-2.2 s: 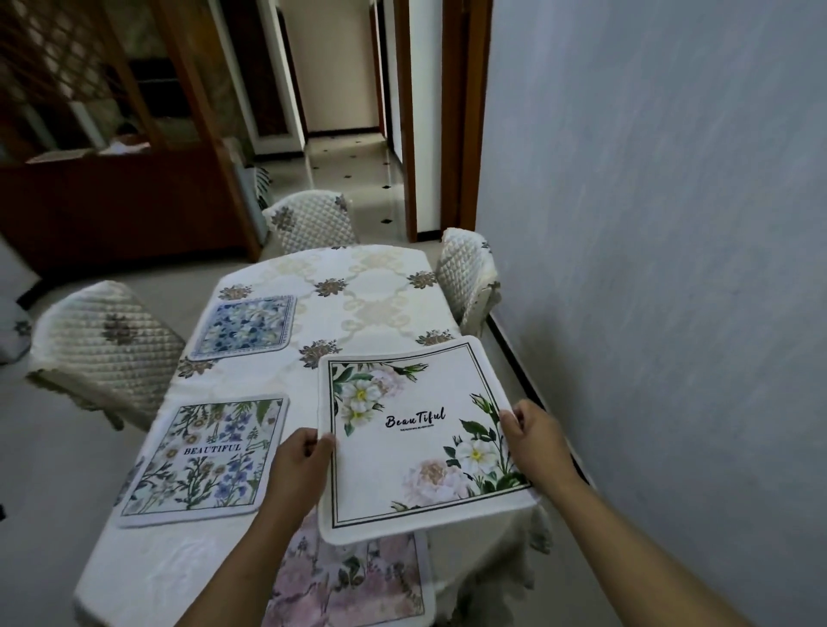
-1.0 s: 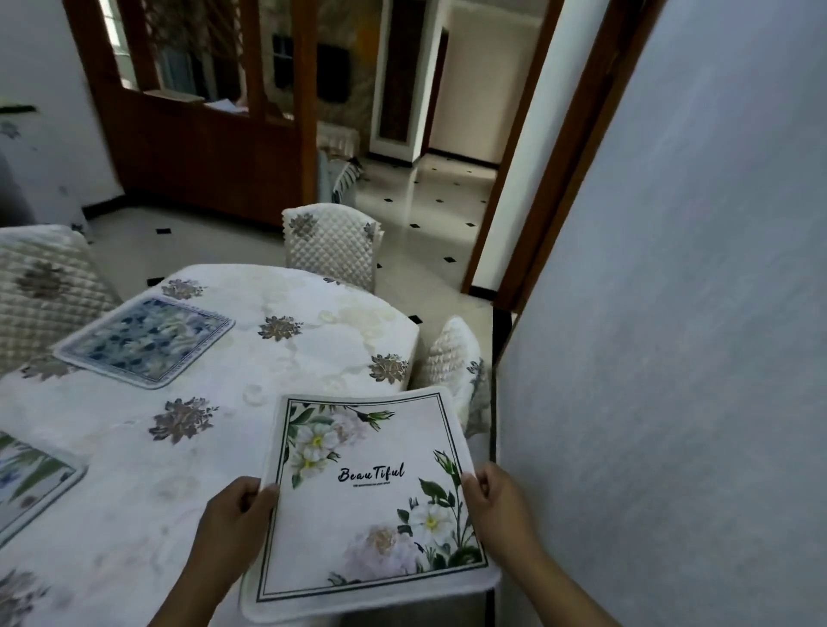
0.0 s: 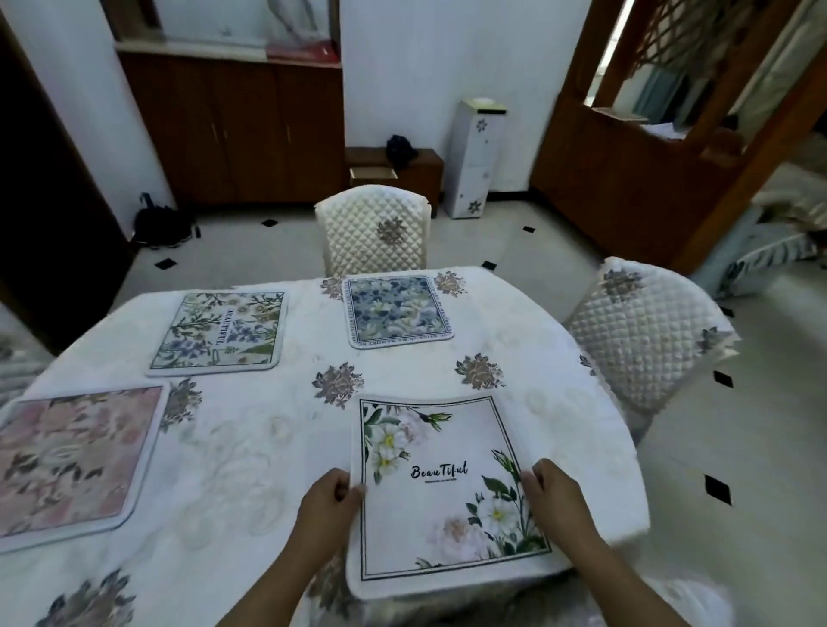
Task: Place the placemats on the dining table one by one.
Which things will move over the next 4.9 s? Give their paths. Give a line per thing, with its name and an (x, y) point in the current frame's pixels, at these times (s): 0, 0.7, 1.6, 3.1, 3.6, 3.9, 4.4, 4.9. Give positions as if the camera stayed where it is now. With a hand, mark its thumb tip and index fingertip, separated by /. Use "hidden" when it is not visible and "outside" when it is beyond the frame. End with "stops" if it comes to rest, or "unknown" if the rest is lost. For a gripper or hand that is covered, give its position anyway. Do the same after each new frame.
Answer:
white placemat with roses and script lettering: (442, 483) (473, 489) (463, 486) (424, 474) stops
left hand: (361, 485)/(346, 499) (403, 514)/(400, 518) (419, 550)/(398, 524) (320, 522)/(299, 519) outside outside outside outside
right hand: (526, 471)/(539, 494) (538, 489)/(550, 505) (514, 536)/(509, 501) (444, 490)/(448, 486) (234, 528)/(252, 511) outside/(3, 587) outside outside

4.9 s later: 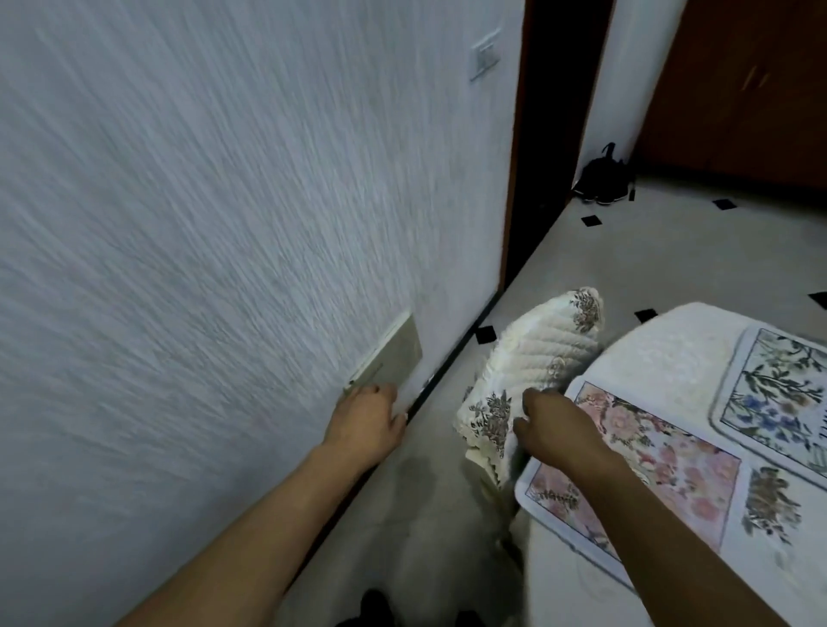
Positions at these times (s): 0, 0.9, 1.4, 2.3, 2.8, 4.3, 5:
wildflower placemat printed BEAUTIFUL: (782, 403) (782, 403) (782, 403) (782, 403) (817, 402) outside outside
left hand: (404, 406)/(393, 395) (558, 291)/(558, 286) (664, 287)/(668, 285) (824, 289)/(825, 288) outside outside outside
right hand: (518, 415)/(528, 412) (633, 379)/(643, 390) (699, 368)/(701, 378) (780, 364)/(784, 381) (804, 376)/(805, 378) outside outside

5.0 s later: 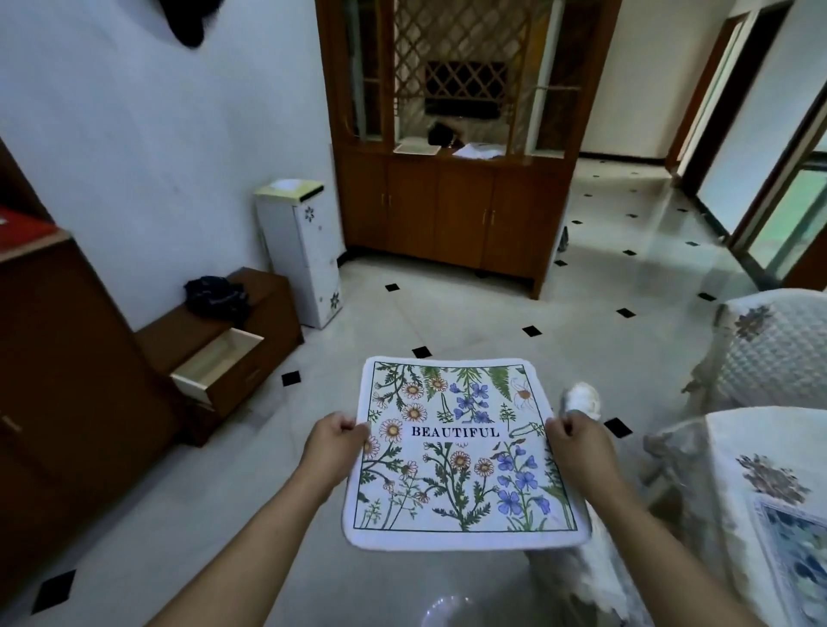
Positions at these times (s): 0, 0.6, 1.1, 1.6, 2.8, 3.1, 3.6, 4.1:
wildflower placemat printed BEAUTIFUL: (459, 445) (447, 331) (562, 317) (647, 293) outside outside outside outside
left hand: (364, 425)/(361, 437) (386, 283)/(385, 290) (518, 244)/(517, 249) (618, 215)/(615, 221) outside outside outside outside
right hand: (553, 420)/(557, 444) (500, 280)/(500, 292) (612, 273)/(607, 277) (702, 251)/(695, 256) outside outside outside outside

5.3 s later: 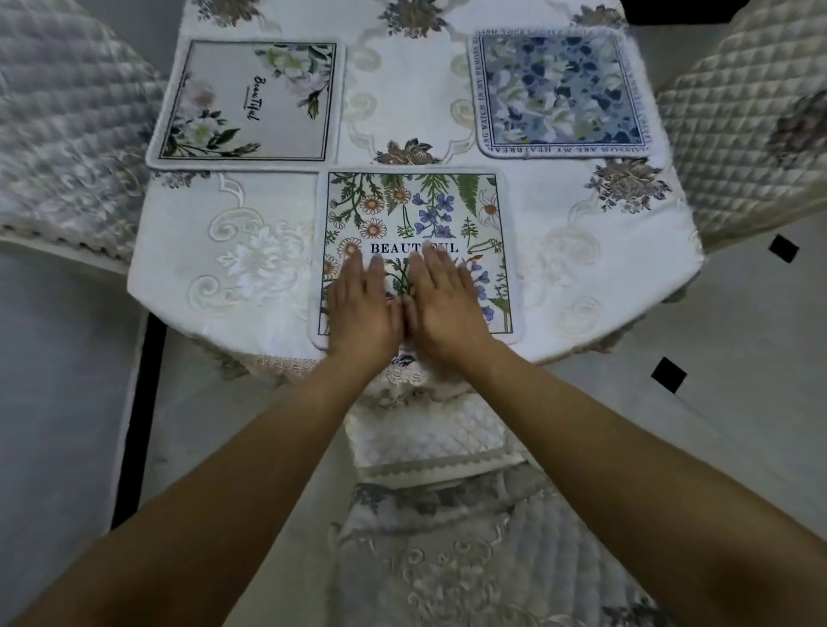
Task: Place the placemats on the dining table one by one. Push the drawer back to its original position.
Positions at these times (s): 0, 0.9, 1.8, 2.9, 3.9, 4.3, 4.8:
left hand: (393, 297)/(373, 261) (382, 185)/(351, 167) (379, 244)/(343, 204) outside outside outside outside
right hand: (409, 293)/(418, 256) (409, 232)/(415, 194) (487, 263)/(506, 223) unknown

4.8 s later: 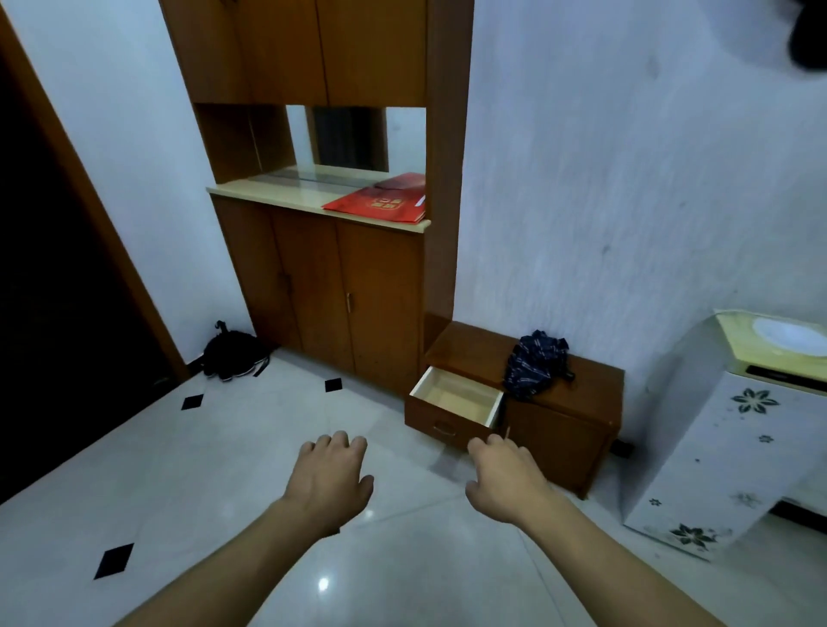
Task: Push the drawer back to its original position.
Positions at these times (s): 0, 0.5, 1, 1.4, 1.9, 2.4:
small wooden drawer: (455, 405) (455, 405) (455, 405) (455, 405) (455, 401) (463, 390)
left hand: (373, 470)/(359, 451) (423, 345)/(419, 337) (450, 361)/(446, 358) (428, 399)/(426, 402) (428, 410)/(429, 407) (445, 384)/(446, 385)
right hand: (472, 478)/(472, 455) (473, 378)/(480, 371) (480, 370)/(484, 368) (463, 411)/(462, 409) (460, 427)/(459, 423) (478, 398)/(476, 396)

